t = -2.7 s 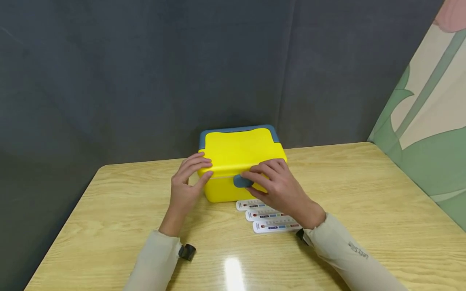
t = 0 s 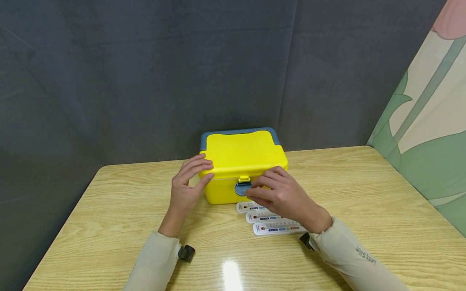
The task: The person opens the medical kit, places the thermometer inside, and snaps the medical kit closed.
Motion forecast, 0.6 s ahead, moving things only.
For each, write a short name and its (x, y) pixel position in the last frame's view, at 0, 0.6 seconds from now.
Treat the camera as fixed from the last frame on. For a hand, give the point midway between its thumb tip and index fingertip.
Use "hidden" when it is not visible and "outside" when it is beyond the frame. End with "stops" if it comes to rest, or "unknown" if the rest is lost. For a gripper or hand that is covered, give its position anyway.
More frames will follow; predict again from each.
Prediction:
right hand: (254, 199) (272, 176)

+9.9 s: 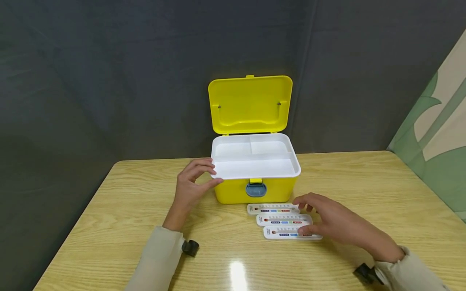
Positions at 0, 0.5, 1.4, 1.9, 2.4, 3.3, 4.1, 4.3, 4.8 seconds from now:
flat white thermometer: (293, 233) (293, 233) (286, 232) (283, 234) (282, 235) (282, 236) (281, 232) (280, 229) (279, 223)
right hand: (300, 218) (310, 230) (307, 229) (301, 237) (294, 240) (295, 240) (295, 231) (294, 227) (292, 222)

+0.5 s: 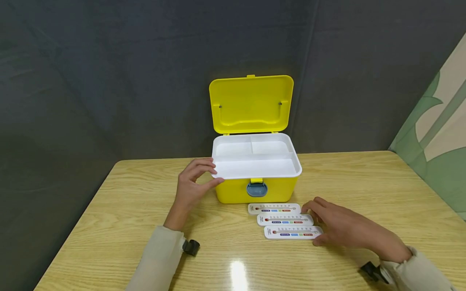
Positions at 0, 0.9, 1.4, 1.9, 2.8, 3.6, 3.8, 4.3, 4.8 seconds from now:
flat white thermometer: (293, 233) (287, 232) (284, 234) (283, 235) (282, 236) (282, 231) (281, 229) (280, 223) (281, 216)
right hand: (311, 230) (308, 230) (302, 237) (295, 240) (295, 240) (295, 231) (295, 227) (293, 222) (295, 216)

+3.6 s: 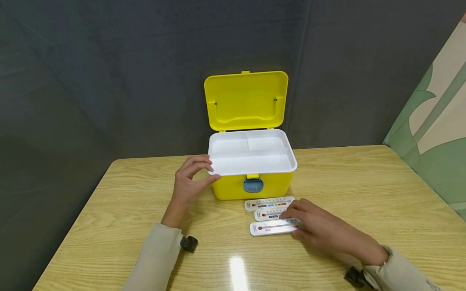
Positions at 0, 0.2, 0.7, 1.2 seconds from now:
flat white thermometer: (278, 226) (278, 224) (276, 218) (277, 211)
right hand: (291, 226) (291, 222) (289, 216) (291, 211)

